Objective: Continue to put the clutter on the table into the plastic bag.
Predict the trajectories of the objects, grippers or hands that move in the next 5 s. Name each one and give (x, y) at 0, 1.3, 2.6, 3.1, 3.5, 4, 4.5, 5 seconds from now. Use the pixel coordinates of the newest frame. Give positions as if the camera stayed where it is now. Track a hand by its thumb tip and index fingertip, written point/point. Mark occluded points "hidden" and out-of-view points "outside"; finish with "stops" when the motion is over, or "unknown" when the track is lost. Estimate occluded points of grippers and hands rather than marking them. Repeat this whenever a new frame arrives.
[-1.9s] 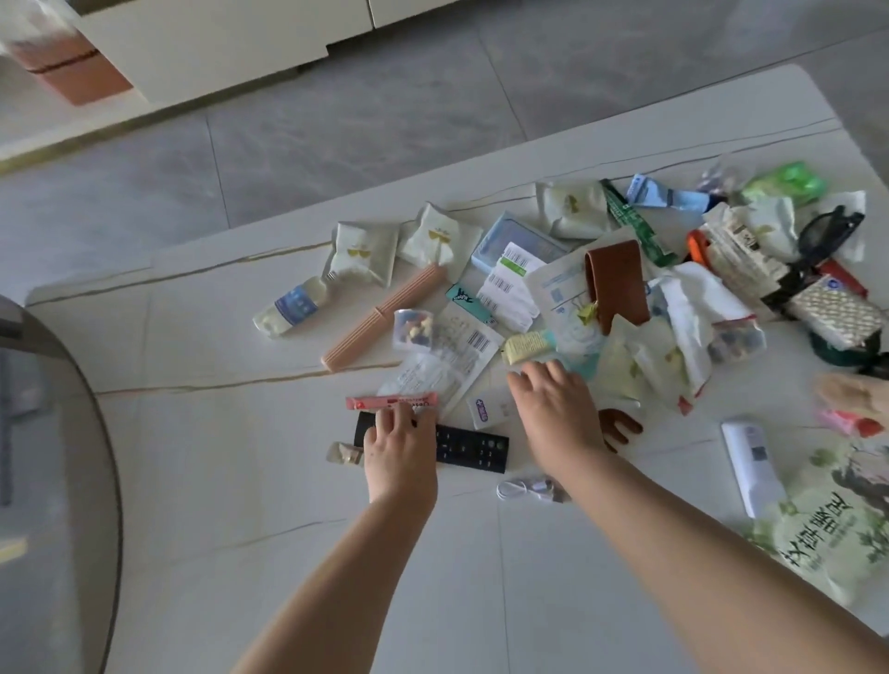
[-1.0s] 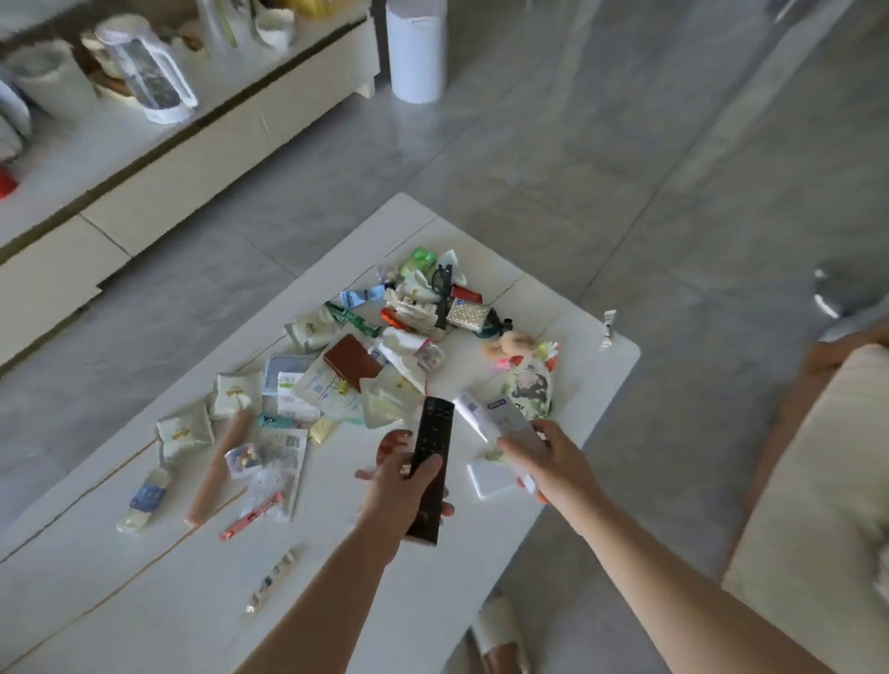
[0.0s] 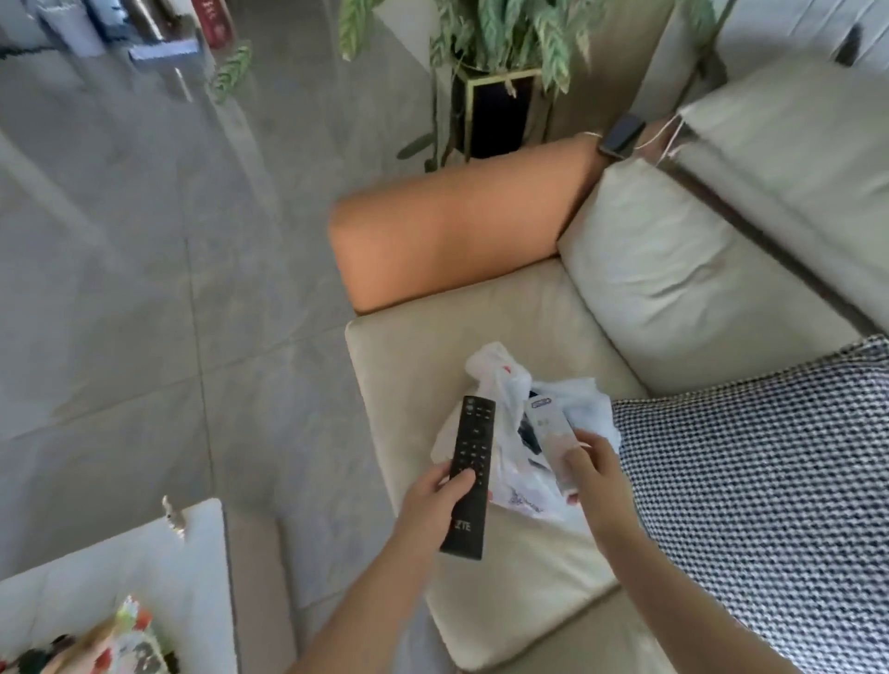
black remote control: (469, 477) (527, 426) (527, 426) (527, 426) (527, 426) hidden hidden hidden
small white carton: (557, 442) (550, 406) stops
white plastic bag: (521, 438) (518, 458) (529, 452) (528, 421) stops
left hand: (471, 473)/(476, 468) (507, 373)/(513, 332) (473, 372)/(456, 366) (457, 423)/(428, 400) (372, 587)/(363, 568) outside outside outside
right hand: (565, 450)/(560, 436) (562, 405)/(569, 379) (639, 385)/(645, 374) (580, 439)/(577, 408) (441, 555)/(430, 526) outside outside outside

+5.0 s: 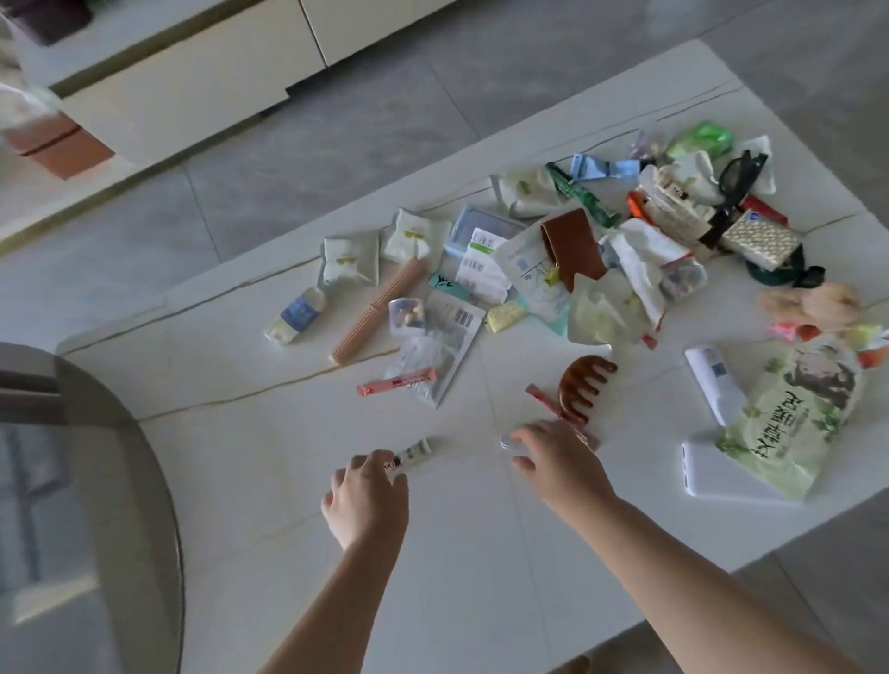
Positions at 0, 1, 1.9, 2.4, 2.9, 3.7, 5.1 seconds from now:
slim white printed tube: (400, 459) hidden (467, 391) (569, 389) hidden hidden hidden
red stick sachet: (396, 382) (413, 379) (475, 387) (598, 398) hidden hidden hidden
red stick sachet: (561, 416) (533, 412) (577, 397) (751, 446) hidden hidden hidden
coiled white cable: (514, 443) (542, 414) hidden hidden hidden hidden hidden
brown wide-tooth massage comb: (583, 385) (583, 385) (578, 394) (729, 436) hidden hidden hidden
left hand: (394, 468)/(390, 447) (409, 384)/(394, 367) (473, 398)/(473, 410) (609, 408)/(610, 425) unknown
right hand: (516, 448)/(511, 430) (540, 408)/(544, 404) (555, 383)/(584, 387) (693, 421)/(696, 415) unknown

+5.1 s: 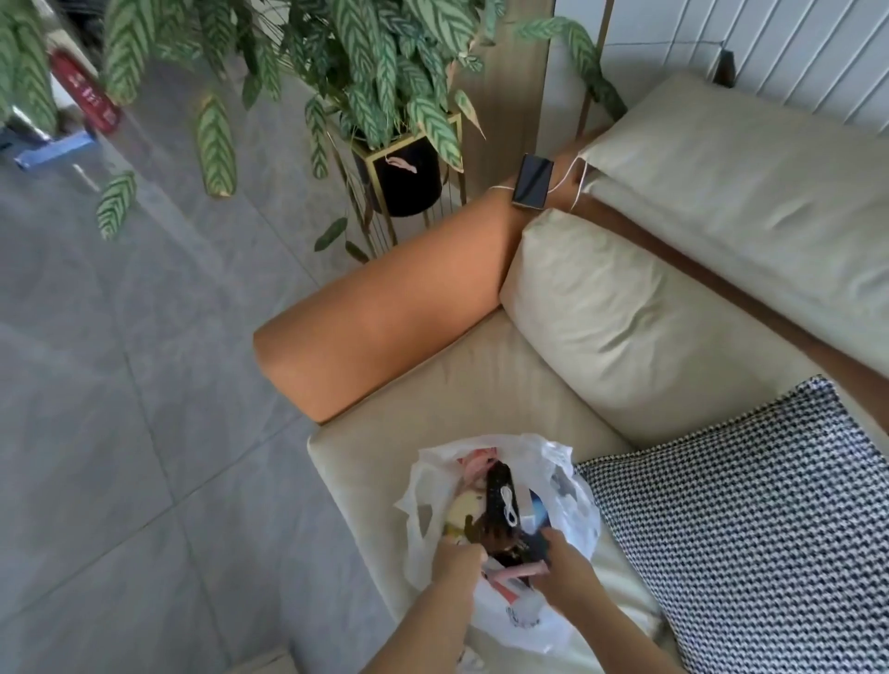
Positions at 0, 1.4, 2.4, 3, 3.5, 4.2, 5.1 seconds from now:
white power bank: outside outside outside outside outside outside (467, 528)
green illustrated foot-patch pack: outside outside outside outside outside outside (511, 497)
left hand: (477, 553)/(461, 542) outside outside outside outside outside (459, 532)/(460, 530)
right hand: (529, 574)/(534, 542) outside outside outside outside outside (524, 516)/(514, 504)

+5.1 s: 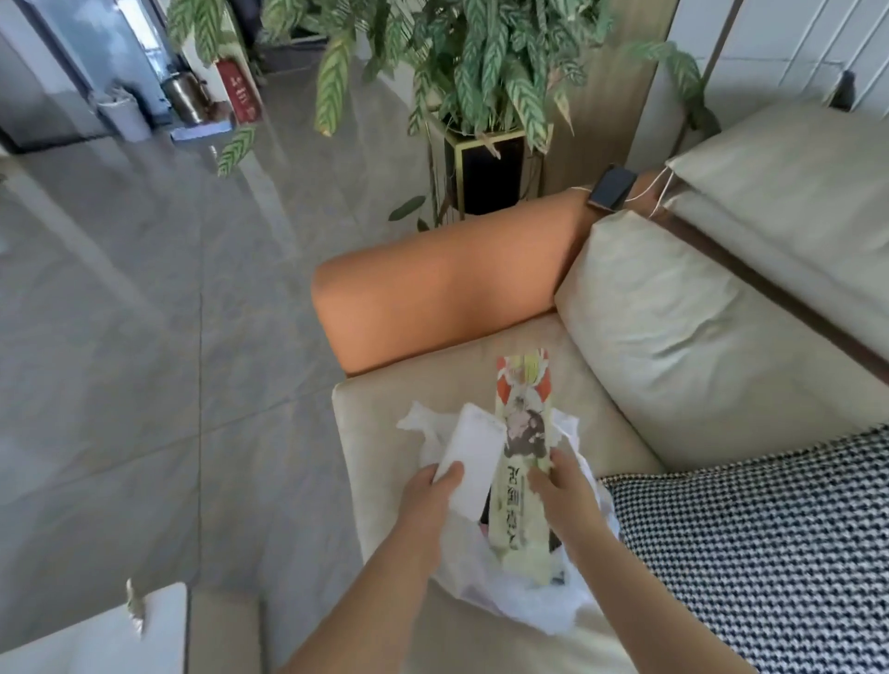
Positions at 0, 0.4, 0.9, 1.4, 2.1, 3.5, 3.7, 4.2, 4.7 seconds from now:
white power bank: (471, 461) (449, 506) (440, 539) hidden hidden hidden hidden hidden hidden
green illustrated foot-patch pack: (524, 466) (518, 515) (514, 513) (504, 500) stops
left hand: (462, 461)/(463, 464) (448, 512)/(442, 507) (423, 547)/(414, 491) (391, 568)/(378, 525) outside outside outside outside outside
right hand: (535, 471)/(526, 459) (538, 503)/(525, 482) (549, 533)/(537, 484) (455, 558)/(446, 533) outside outside outside outside outside

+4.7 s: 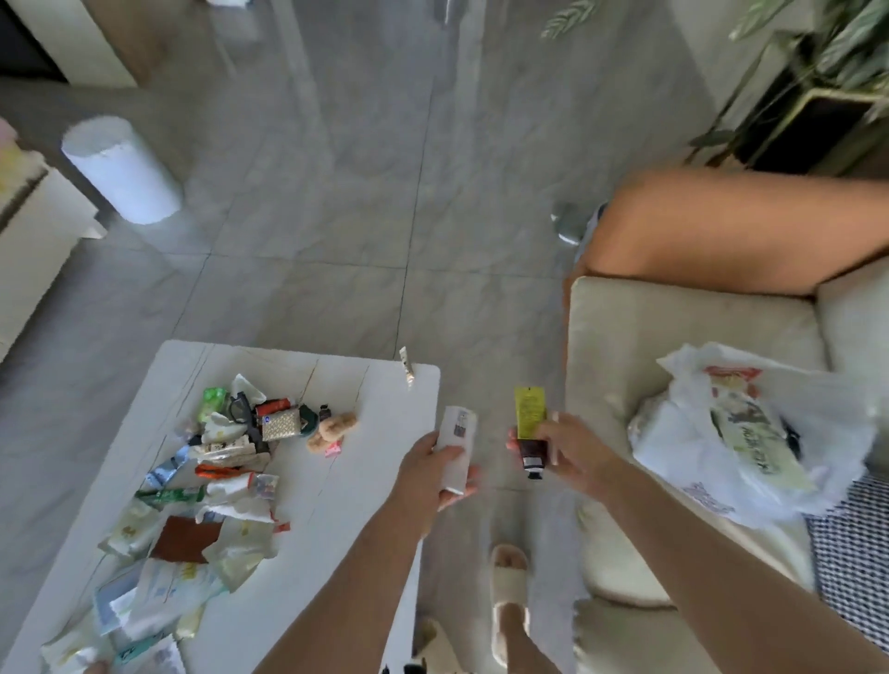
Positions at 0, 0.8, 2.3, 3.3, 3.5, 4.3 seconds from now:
small white remote-like device: (456, 449) (833, 411) hidden hidden hidden hidden
yellow-green and black cream tube: (531, 431) (842, 451) hidden hidden hidden hidden
left hand: (461, 453)/(457, 432) (791, 430)/(779, 410) (498, 546)/(490, 521) outside outside outside
right hand: (530, 435)/(518, 426) (842, 462)/(830, 450) (534, 505)/(520, 494) outside outside outside

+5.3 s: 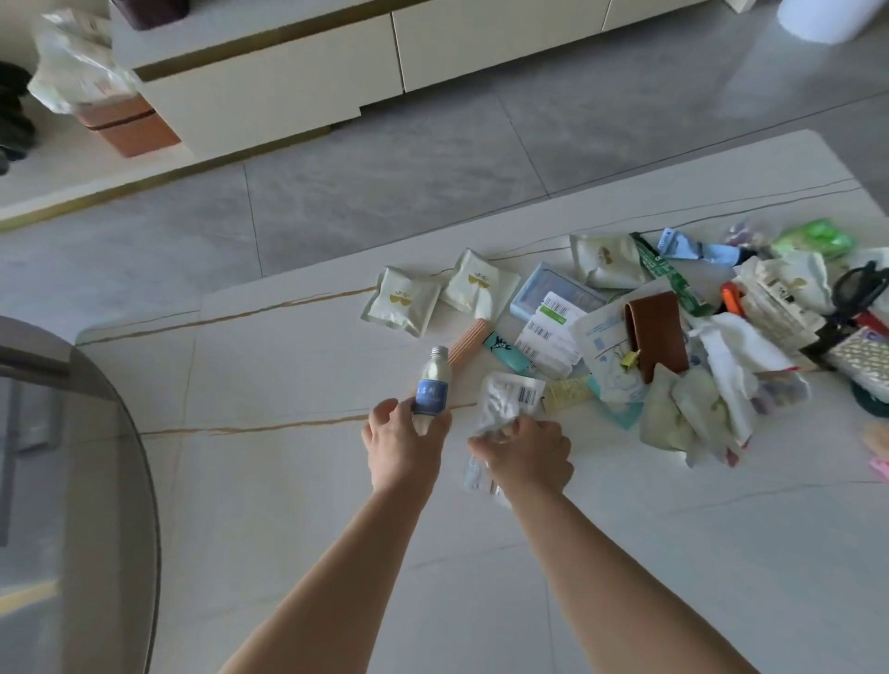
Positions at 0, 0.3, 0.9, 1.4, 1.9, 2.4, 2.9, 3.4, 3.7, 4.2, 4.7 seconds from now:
small bottle with blue label: (431, 395) (442, 417) outside hidden hidden hidden hidden hidden hidden hidden hidden
silver packet with barcode: (503, 434) (543, 477) hidden hidden hidden hidden hidden hidden hidden hidden hidden
small clear pill box: (503, 431) (554, 447) hidden hidden hidden hidden hidden hidden hidden hidden hidden
left hand: (437, 410)/(422, 402) (457, 438)/(435, 422) unknown
right hand: (477, 436)/(505, 430) (515, 463)/(545, 442) unknown

